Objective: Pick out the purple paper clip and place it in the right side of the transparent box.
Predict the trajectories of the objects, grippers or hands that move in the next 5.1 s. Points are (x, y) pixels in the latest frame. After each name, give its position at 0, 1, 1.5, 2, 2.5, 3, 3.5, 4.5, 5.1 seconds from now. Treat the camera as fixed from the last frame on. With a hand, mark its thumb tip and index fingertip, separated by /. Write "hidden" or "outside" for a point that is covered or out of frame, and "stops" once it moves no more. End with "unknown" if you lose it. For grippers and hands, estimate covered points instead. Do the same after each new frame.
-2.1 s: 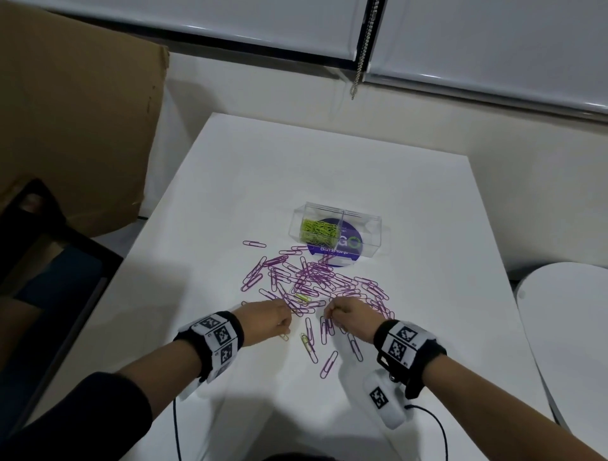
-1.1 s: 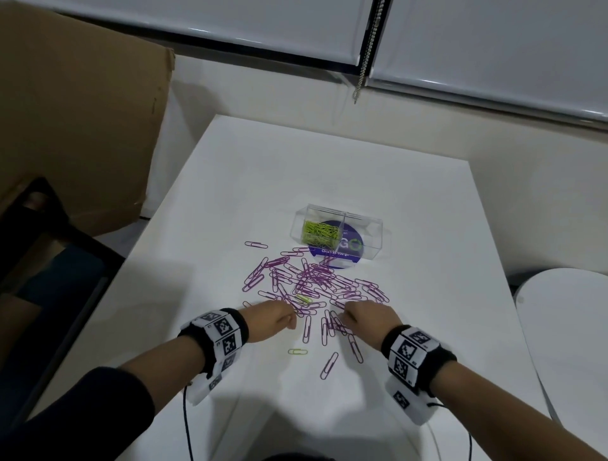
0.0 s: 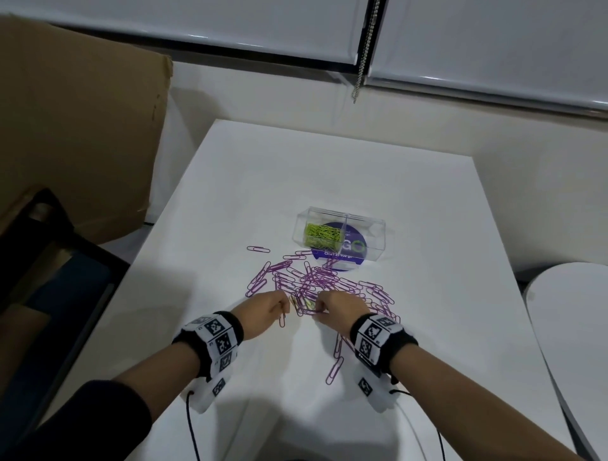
left hand: (276, 306)/(288, 314) (289, 297)/(285, 301) (292, 292)/(299, 291) (274, 297)/(281, 294) (283, 283)/(282, 291) (273, 245)/(282, 253) (335, 221)/(335, 219) (318, 303)/(321, 276) (319, 303)/(321, 283)
right hand: (316, 311)/(318, 309) (331, 295)/(328, 298) (308, 300)/(313, 294) (315, 300)/(323, 298) (320, 303)/(322, 305) (323, 224)/(317, 218) (369, 270)/(363, 270) (343, 330)/(341, 277) (337, 322)/(335, 279)

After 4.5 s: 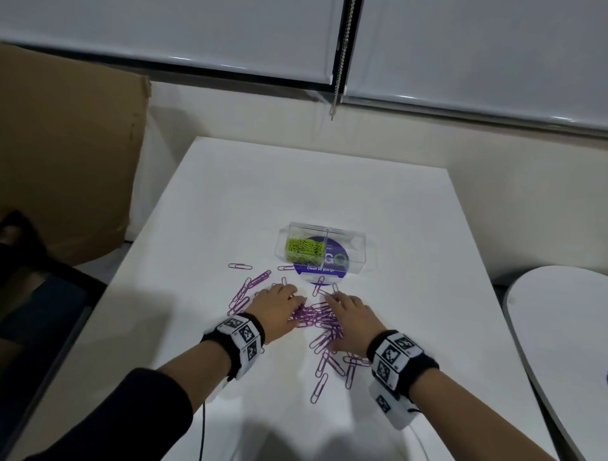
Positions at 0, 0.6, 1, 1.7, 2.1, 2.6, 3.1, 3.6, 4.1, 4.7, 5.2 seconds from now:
bunch of purple paper clips: (324, 314) (320, 313) (324, 315) (331, 294) (328, 299) (323, 306) (319, 312) (346, 260) (341, 233) (342, 243) (343, 252)
bunch of purple paper clips: (303, 314) (305, 313) (303, 312) (295, 294) (275, 291) (274, 301) (274, 310) (272, 291) (268, 278) (362, 237) hidden
left hand: (301, 319)/(304, 291) (302, 319)/(304, 298) (298, 313)/(295, 301) (286, 295)/(294, 289) (296, 289)/(270, 298) (272, 289)/(258, 307) (275, 316)/(271, 306) (275, 295)/(267, 299) (274, 282)/(269, 286) (356, 236)/(355, 238) (356, 333)/(363, 299)
right hand: (327, 345)/(324, 292) (321, 337)/(319, 293) (323, 319)/(326, 306) (336, 299)/(327, 297) (316, 284)/(329, 300) (302, 317)/(326, 306) (320, 317)/(322, 316) (341, 261)/(340, 270) (338, 230)/(336, 236) (353, 346)/(351, 312) (361, 361)/(361, 314)

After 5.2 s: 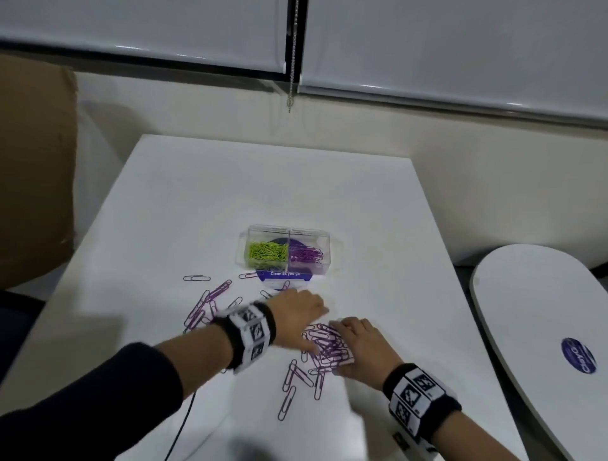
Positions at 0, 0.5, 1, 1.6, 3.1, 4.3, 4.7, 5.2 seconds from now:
bunch of purple paper clips: (329, 346) (327, 341) (310, 331) (333, 305) hidden hidden hidden hidden
bunch of purple paper clips: hidden hidden hidden hidden (315, 323) (307, 312) (313, 301) (296, 315)
left hand: (322, 341)/(329, 303) (313, 342)/(313, 323) (301, 341)/(302, 311) (291, 330)/(291, 317) (265, 336)/(293, 281) (266, 299)/(275, 297) (231, 283)/(209, 302) (228, 291)/(217, 282)
right hand: (330, 368)/(328, 317) (331, 341)/(332, 326) (323, 323)/(321, 317) (339, 308)/(337, 311) (312, 345)/(325, 304) (308, 312)/(313, 309) (319, 304)/(305, 307) (288, 324)/(299, 309)

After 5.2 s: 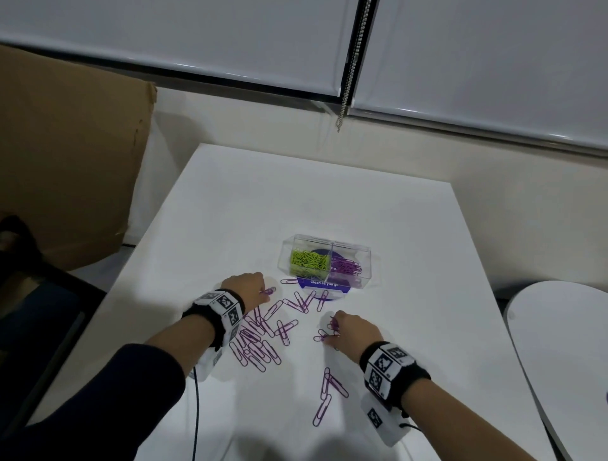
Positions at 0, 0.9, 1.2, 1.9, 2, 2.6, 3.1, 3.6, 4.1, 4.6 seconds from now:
bunch of purple paper clips: (333, 325) (361, 220) (347, 254) hidden hidden hidden hidden hidden hidden hidden
bunch of purple paper clips: (268, 291) (272, 274) (280, 268) (361, 266) hidden hidden hidden hidden hidden hidden
bunch of purple paper clips: hidden hidden hidden (362, 341) (362, 341) (362, 341) (353, 335) (349, 334) (352, 335) (338, 315)
left hand: (270, 294)/(260, 285) (268, 272)/(273, 271) (282, 267)/(286, 267) (361, 265)/(364, 257) (356, 304)/(367, 300) (326, 403)/(339, 385) (313, 384)/(329, 363) (312, 363)/(318, 361) (302, 329)/(288, 344) (250, 312)/(251, 310)
right hand: (325, 332)/(336, 319) (359, 219)/(358, 226) (342, 251)/(338, 249) (377, 352)/(385, 343) (372, 362)/(382, 349) (377, 361)/(380, 364) (344, 340)/(365, 327) (358, 336)/(359, 327) (359, 336)/(358, 329) (346, 321)/(339, 329)

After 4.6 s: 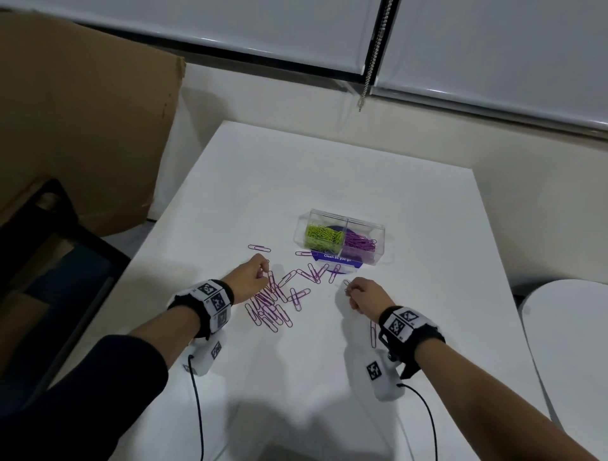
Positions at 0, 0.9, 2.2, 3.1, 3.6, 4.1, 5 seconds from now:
purple paper clip: (259, 248) (259, 248) (259, 248) (259, 248) (262, 248) (268, 259) hidden
bunch of purple paper clips: (350, 285) (359, 300) (303, 293) (332, 264) (317, 267) (293, 275) (363, 236)
bunch of purple paper clips: (269, 306) (264, 296) (266, 293) (245, 238) (258, 228) hidden hidden
left hand: (266, 277)/(267, 275) (267, 314)/(268, 273) (269, 299)/(268, 291) (247, 249)/(250, 252) (264, 254)/(258, 241) (265, 256)/(259, 257) (331, 228)/(322, 235)
right hand: (356, 292)/(350, 298) (359, 309)/(359, 310) (302, 298)/(311, 291) (329, 268)/(323, 270) (298, 269)/(326, 263) (290, 283)/(302, 275) (359, 236)/(357, 228)

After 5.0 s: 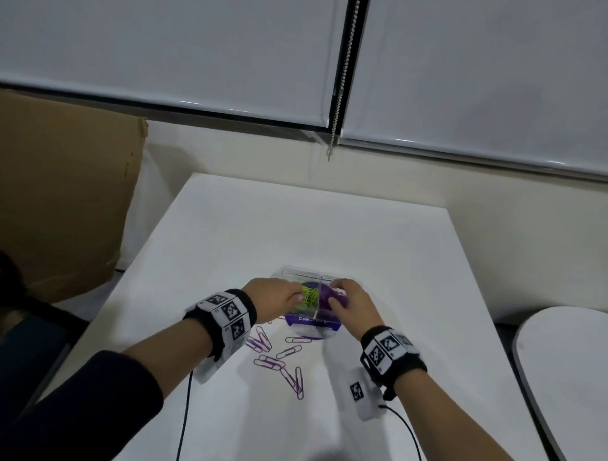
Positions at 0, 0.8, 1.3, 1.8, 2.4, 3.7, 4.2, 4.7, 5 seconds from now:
few purple paper clips: (270, 362) (270, 362) (264, 350) (264, 346) (259, 338) (260, 354) (251, 337) (272, 340) (270, 349)
few purple paper clips: (295, 381) (301, 376) (299, 368) (314, 354) (301, 339) (293, 341) (292, 343) hidden hidden
left hand: (300, 294)/(293, 300) (280, 341)/(286, 324) (267, 355)/(270, 323) (262, 341)/(263, 336) (256, 335)/(262, 338) (256, 354)/(246, 348) (243, 337)/(242, 339) (265, 336)/(274, 328) (272, 345)/(269, 338)
right hand: (333, 297)/(331, 287) (308, 372)/(305, 361) (309, 367)/(302, 362) (323, 353)/(317, 361) (320, 346)/(312, 346) (298, 330)/(318, 340) (291, 345)/(296, 339) (309, 338)/(294, 318) (308, 343)/(288, 316)

